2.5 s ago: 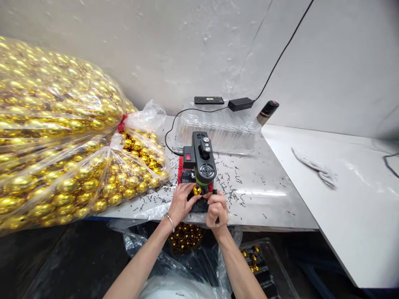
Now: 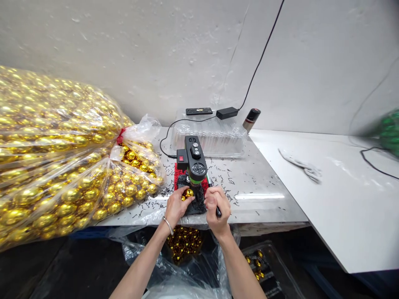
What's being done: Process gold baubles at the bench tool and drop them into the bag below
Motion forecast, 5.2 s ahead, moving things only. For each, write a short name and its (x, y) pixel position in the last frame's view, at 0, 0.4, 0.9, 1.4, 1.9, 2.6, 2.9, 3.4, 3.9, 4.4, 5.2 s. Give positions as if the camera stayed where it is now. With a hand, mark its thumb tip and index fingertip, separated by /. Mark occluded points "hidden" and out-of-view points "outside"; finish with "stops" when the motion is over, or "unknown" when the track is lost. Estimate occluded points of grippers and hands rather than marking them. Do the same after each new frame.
drill press lever with black grip: (217, 208) (216, 210) (213, 214) (220, 201) (217, 206) (216, 207) (216, 208) stops
gold bauble: (183, 198) hidden hidden hidden (180, 247) (180, 196) (185, 192) (189, 193) (190, 193) (189, 192) (193, 193)
left hand: (192, 195)/(191, 187) (195, 195)/(194, 189) (196, 194)/(194, 189) (195, 202)/(191, 194) (189, 237)/(188, 232) (186, 195)/(184, 189) (190, 194)/(187, 187) (192, 197)/(191, 188) (194, 198)/(192, 189) (189, 195)/(189, 185) (195, 198)/(194, 189)
right hand: (212, 197)/(205, 206) (211, 199)/(205, 208) (210, 205)/(204, 210) (213, 190)/(208, 200) (212, 195)/(206, 206) (211, 197)/(205, 206) (210, 197)/(205, 206) stops

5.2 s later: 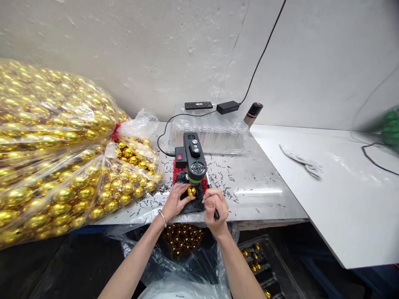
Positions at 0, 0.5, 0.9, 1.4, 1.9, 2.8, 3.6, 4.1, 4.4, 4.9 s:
drill press lever with black grip: (214, 210) (212, 213) (220, 204) (218, 205) (216, 206) (216, 208) (216, 210) (212, 213) (211, 213) (220, 200)
gold bauble: hidden hidden hidden hidden hidden (180, 191) (191, 191) (191, 192) (191, 191) (188, 204)
left hand: (194, 196)/(193, 187) (194, 196)/(193, 187) (194, 195)/(192, 185) (185, 226)/(186, 215) (157, 172)/(156, 168) (179, 191)/(181, 182) (194, 194)/(192, 187) (194, 194)/(191, 187) (194, 193)/(191, 187) (195, 210)/(192, 205)
right hand: (209, 200)/(204, 208) (209, 205)/(203, 209) (214, 192)/(208, 202) (211, 194)/(206, 204) (211, 195)/(204, 203) (209, 197)/(204, 205) (210, 197)/(204, 206) (209, 204)/(203, 209) (208, 204)/(201, 209) (213, 188)/(208, 200)

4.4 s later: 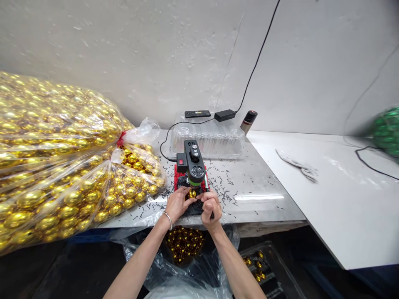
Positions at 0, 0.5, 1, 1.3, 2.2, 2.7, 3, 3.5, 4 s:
drill press lever with black grip: (211, 213) (219, 199) (216, 206) (216, 207) (214, 210) (208, 214) (220, 199) (216, 204) (217, 204)
gold bauble: (192, 194) (190, 206) hidden hidden hidden hidden hidden hidden hidden
gold bauble: hidden hidden (181, 238) (180, 199) (193, 194) (192, 195) (189, 199) hidden hidden
left hand: (195, 196)/(192, 191) (196, 212)/(193, 207) (187, 239)/(188, 227) (183, 196)/(183, 192) (194, 196)/(194, 189) (195, 196)/(193, 190) (193, 205)/(191, 196) (158, 186)/(161, 183) (162, 176)/(159, 172)
right hand: (208, 205)/(202, 210) (212, 189)/(208, 200) (211, 195)/(206, 204) (210, 196)/(205, 204) (209, 200)/(204, 208) (206, 206)/(200, 211) (212, 189)/(207, 199) (211, 193)/(205, 204) (211, 193)/(205, 204)

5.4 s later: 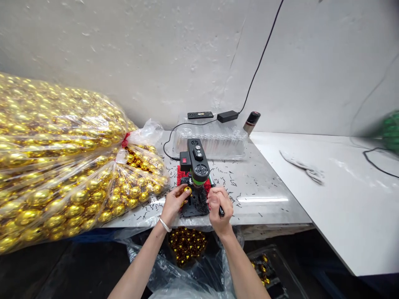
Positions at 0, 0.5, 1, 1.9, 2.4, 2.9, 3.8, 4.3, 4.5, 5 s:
drill press lever with black grip: (219, 208) (220, 209) (216, 214) (221, 206) (220, 207) (220, 208) (216, 213) (223, 199) (223, 203) (220, 205)
gold bauble: (187, 191) (195, 196) (195, 196) hidden hidden hidden hidden hidden hidden hidden
gold bauble: hidden hidden hidden (178, 266) (176, 205) (188, 193) (195, 195) (191, 199) (194, 230) hidden
left hand: (191, 190)/(189, 185) (198, 199)/(196, 190) (198, 197)/(196, 192) (189, 241)/(190, 248) (178, 197)/(181, 197) (194, 194)/(190, 187) (198, 198)/(196, 191) (196, 203)/(193, 193) (200, 235)/(197, 216) (157, 170)/(155, 169)
right hand: (214, 196)/(209, 206) (214, 198)/(208, 207) (214, 206)/(207, 212) (215, 195)/(209, 205) (215, 195)/(209, 206) (214, 196)/(208, 206) (213, 205)/(206, 211) (218, 188)/(212, 199) (217, 188)/(211, 199) (215, 191)/(208, 201)

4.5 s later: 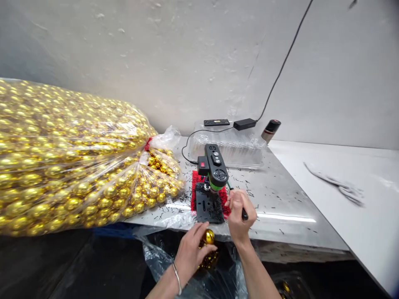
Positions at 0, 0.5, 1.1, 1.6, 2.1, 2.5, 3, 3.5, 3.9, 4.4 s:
drill press lever with black grip: (241, 211) (238, 213) (238, 213) (237, 214) (237, 215) (237, 217) (232, 222) (241, 209) (238, 215) (237, 216)
gold bauble: hidden hidden hidden (183, 194) (207, 200) (209, 201) (210, 201) (206, 209) hidden hidden
gold bauble: hidden hidden hidden (175, 205) (200, 202) (200, 205) (199, 208) (198, 212) (199, 266) (201, 203)
left hand: (215, 242)/(211, 222) (174, 173)/(171, 172) (183, 176)/(181, 173) (182, 192)/(182, 190) (209, 203)/(207, 195) (212, 205)/(209, 196) (212, 204)/(209, 197) (213, 215)/(210, 206) (205, 252)/(208, 250) (199, 199)/(202, 196)
right hand: (236, 195)/(229, 206) (234, 198)/(226, 207) (233, 200)/(225, 209) (232, 200)/(226, 210) (232, 202)/(226, 211) (232, 204)/(226, 214) (229, 214)/(222, 218) (235, 198)/(230, 209) (232, 203)/(227, 214) (232, 204)/(225, 213)

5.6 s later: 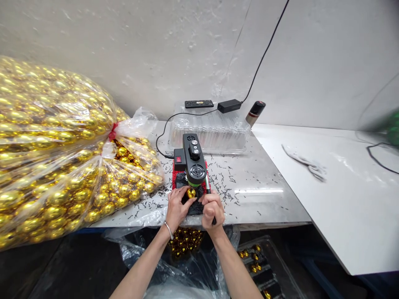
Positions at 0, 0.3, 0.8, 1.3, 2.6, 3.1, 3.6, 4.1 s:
drill press lever with black grip: (213, 217) (213, 217) (222, 208) (220, 211) (218, 213) (218, 214) (218, 215) (214, 218)
gold bauble: hidden hidden hidden hidden (162, 196) (186, 193) (192, 192) (192, 193)
gold bauble: hidden hidden hidden hidden (155, 210) (179, 198) hidden hidden
left hand: (193, 196)/(191, 188) (195, 196)/(192, 188) (192, 198)/(190, 189) (160, 199)/(163, 189) (160, 191)/(163, 193) (191, 195)/(187, 185) (196, 196)/(193, 187) (196, 196)/(192, 188)
right hand: (210, 209)/(203, 213) (209, 208)/(203, 214) (217, 191)/(209, 202) (214, 195)/(207, 206) (213, 199)/(206, 211) (213, 200)/(205, 211) (212, 201)/(206, 213) (211, 208)/(204, 214)

